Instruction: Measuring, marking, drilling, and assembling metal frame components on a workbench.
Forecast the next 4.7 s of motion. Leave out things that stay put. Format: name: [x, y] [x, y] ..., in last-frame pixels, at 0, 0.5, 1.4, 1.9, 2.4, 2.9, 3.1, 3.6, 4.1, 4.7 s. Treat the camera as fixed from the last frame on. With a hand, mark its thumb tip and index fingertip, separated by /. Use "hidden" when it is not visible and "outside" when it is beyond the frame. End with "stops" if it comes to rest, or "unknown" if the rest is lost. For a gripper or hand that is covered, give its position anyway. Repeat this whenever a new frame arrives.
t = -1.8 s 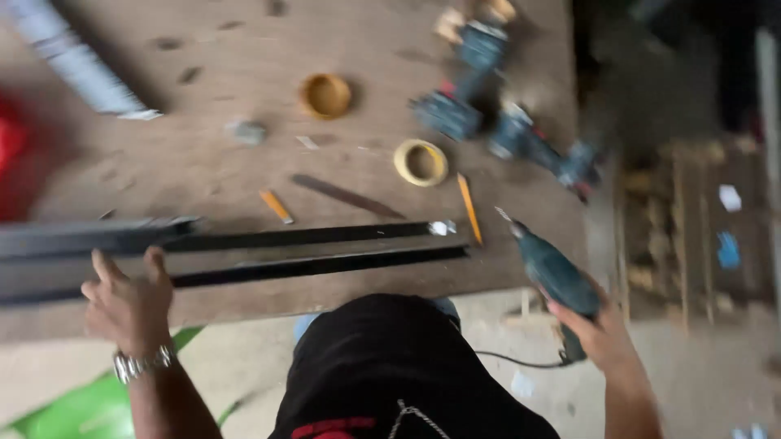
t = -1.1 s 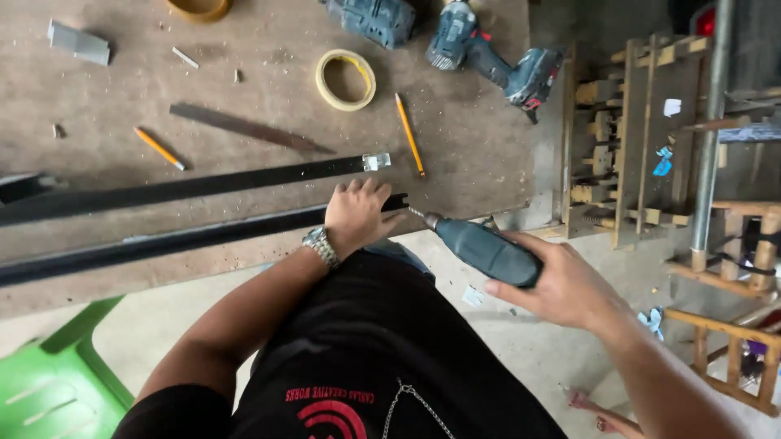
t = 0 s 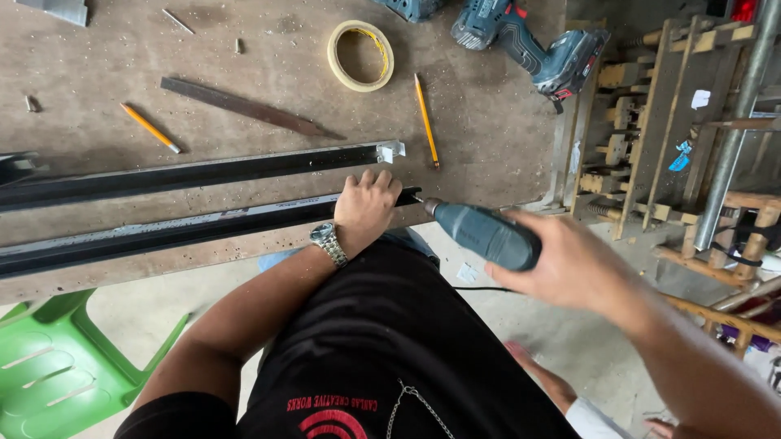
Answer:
long black aluminum profile: [207, 230] [210, 232] [196, 229] [192, 226] [187, 226] [200, 225] [202, 226] stops
teal corded drill: [486, 234] [473, 229] [462, 231] [460, 241] [495, 244] [473, 249] [470, 248] [467, 246] [464, 243] [455, 242]
left hand: [403, 208]/[389, 192] [388, 198]/[388, 191] [386, 201]/[388, 187] [388, 207]/[391, 181] [408, 213]/[387, 186] [412, 208]/[387, 194] [411, 207]/[388, 191] [409, 206]/[389, 189] [399, 207]/[390, 188] [391, 201]/[388, 192]
right hand: [488, 276]/[496, 230] [469, 273]/[483, 217] [464, 273]/[478, 213] [471, 278]/[467, 215] [501, 285]/[503, 220] [476, 294]/[486, 233] [473, 289]/[484, 229] [468, 285]/[481, 225] [458, 284]/[474, 228] [453, 286]/[473, 220]

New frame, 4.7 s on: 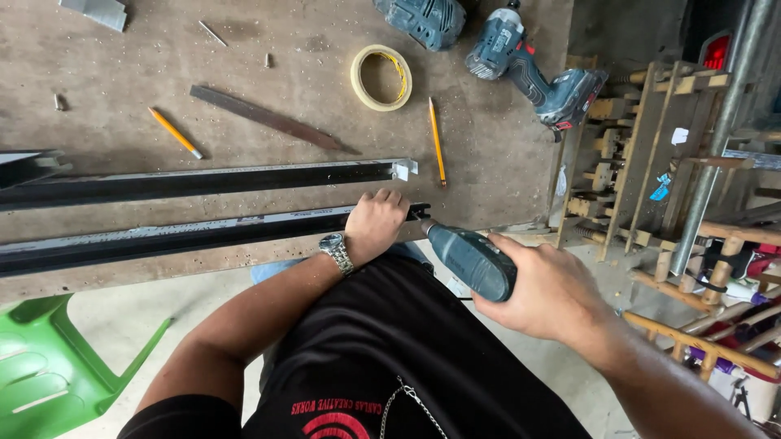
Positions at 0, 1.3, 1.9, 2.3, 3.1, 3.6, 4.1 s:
teal corded drill: [471, 259] [486, 274] [482, 269] [480, 268] [477, 271] [476, 270] [465, 269]
left hand: [399, 215]/[397, 206] [425, 229]/[397, 207] [421, 225]/[398, 208] [421, 223]/[399, 209] [418, 224]/[400, 207] [408, 222]/[399, 205] [395, 212]/[396, 206]
right hand: [470, 300]/[487, 239] [485, 309]/[500, 259] [480, 304]/[496, 254] [479, 302]/[494, 253] [475, 314]/[494, 261] [468, 308]/[490, 258] [469, 313]/[483, 249]

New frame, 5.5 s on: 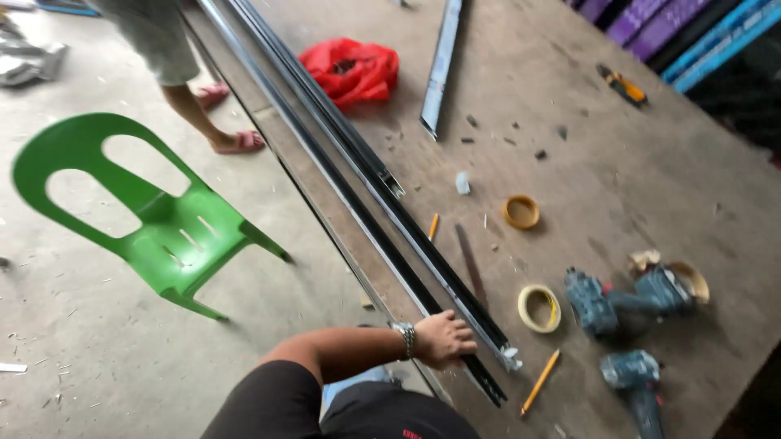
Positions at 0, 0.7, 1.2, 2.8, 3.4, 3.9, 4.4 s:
long black aluminum profile: [348, 201] [337, 180] [345, 186] [334, 189] [330, 187] [338, 201] [388, 248]
left hand: [468, 368]/[474, 352] [437, 383]/[489, 357] [458, 358]/[458, 353] [468, 402]/[469, 380] [472, 386]/[468, 379] [469, 390]/[469, 376] [476, 398]/[470, 363]

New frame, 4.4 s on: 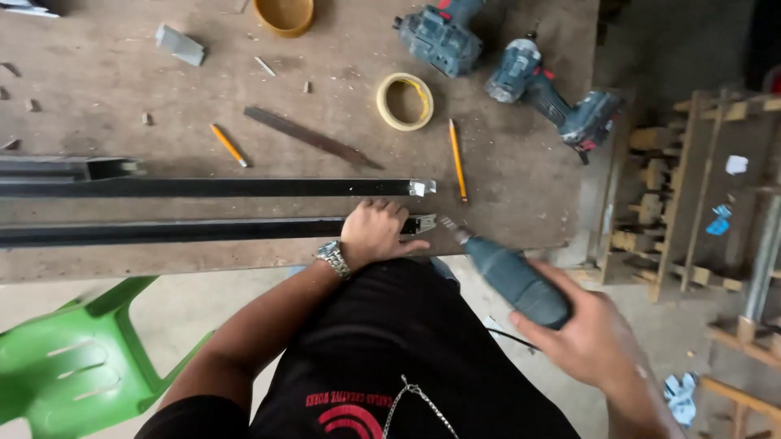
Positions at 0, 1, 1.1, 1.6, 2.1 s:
long black aluminum profile: [217, 229] [241, 230] stops
teal corded drill: [516, 280] [472, 288] [472, 286] [473, 281] [466, 254]
left hand: [428, 249]/[397, 220] [426, 240]/[399, 220] [426, 240]/[399, 219] [426, 242]/[399, 220] [400, 224]/[402, 223]
right hand: [513, 317]/[527, 261] [468, 326]/[485, 262] [469, 326]/[486, 261] [469, 320]/[485, 257] [471, 288]/[476, 228]

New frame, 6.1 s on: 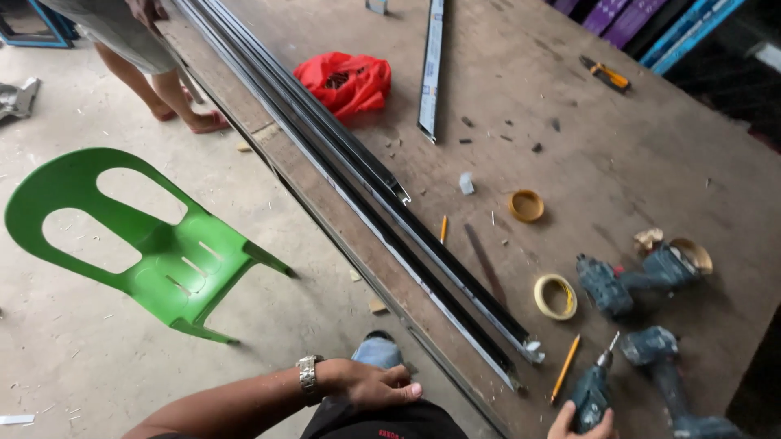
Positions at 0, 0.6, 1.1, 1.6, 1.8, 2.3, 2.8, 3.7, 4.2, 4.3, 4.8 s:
long black aluminum profile: [348, 195] [383, 222] [400, 245] [422, 247] [422, 247] [417, 244] [410, 232] [452, 238] [473, 251] [476, 251] [494, 250]
flat metal file: [486, 266] [486, 266] [486, 266] [486, 266] [486, 266] [486, 266] [486, 266] [589, 405] [557, 406] [548, 388] [557, 415]
left hand: [424, 390]/[406, 394] [444, 328]/[456, 308] [468, 351]/[477, 332] [501, 341]/[504, 327] [484, 323]/[490, 311] [466, 340]/[476, 326] [459, 340]/[468, 319] [480, 362]/[496, 346] [480, 362]/[500, 354] [486, 364]/[499, 355] [488, 359]/[500, 346]
right hand: [572, 403]/[610, 413] [573, 393]/[610, 401] [632, 403]/[652, 405] [628, 378]/[665, 370] [631, 374]/[667, 370] [630, 377]/[659, 374] [573, 352]/[573, 352] outside [579, 433]/outside [560, 408]/[564, 412] outside

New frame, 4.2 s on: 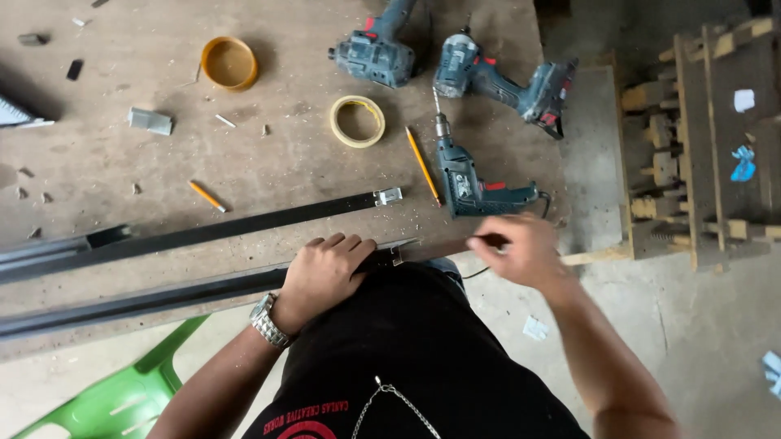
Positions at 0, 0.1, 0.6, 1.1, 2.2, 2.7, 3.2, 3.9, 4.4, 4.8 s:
long black aluminum profile: [201, 291] [201, 291] [203, 288] [202, 288] [53, 323] outside stops
flat metal file: [439, 249] [420, 248] [449, 238] [414, 241] [292, 130] [279, 127] stops
left hand: [365, 274]/[370, 248] [370, 269]/[371, 248] [366, 269]/[363, 244] [364, 271]/[361, 246] [346, 251]/[338, 232] [258, 157]/[238, 130] [200, 161]/[201, 155] [29, 217]/[24, 206] [59, 200]/[31, 175] [75, 158]/[91, 149]
right hand: [470, 239]/[475, 243] [443, 243]/[448, 241] [489, 236]/[498, 247] [445, 240]/[462, 250] [350, 142]/[349, 121] [96, 375]/[79, 326] outside [368, 260]/[365, 237] [356, 237]/[350, 218] [359, 235]/[358, 216]

